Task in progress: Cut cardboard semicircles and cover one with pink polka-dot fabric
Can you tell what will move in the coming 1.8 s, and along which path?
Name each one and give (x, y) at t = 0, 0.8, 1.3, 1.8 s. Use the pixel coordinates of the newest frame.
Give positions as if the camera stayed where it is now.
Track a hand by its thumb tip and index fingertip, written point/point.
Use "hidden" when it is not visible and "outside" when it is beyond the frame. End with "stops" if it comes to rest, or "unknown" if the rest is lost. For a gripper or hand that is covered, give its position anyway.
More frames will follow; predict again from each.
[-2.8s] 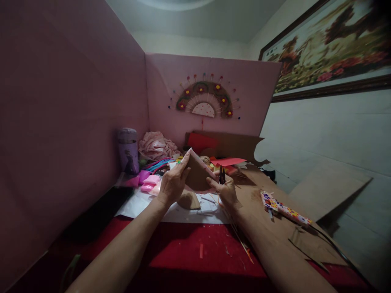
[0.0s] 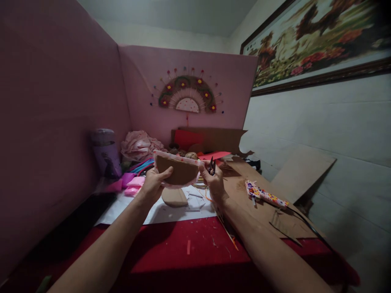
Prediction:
right hand: (200, 166)/(200, 165) (200, 166)/(200, 166) (196, 172)/(197, 172) (205, 161)/(201, 165)

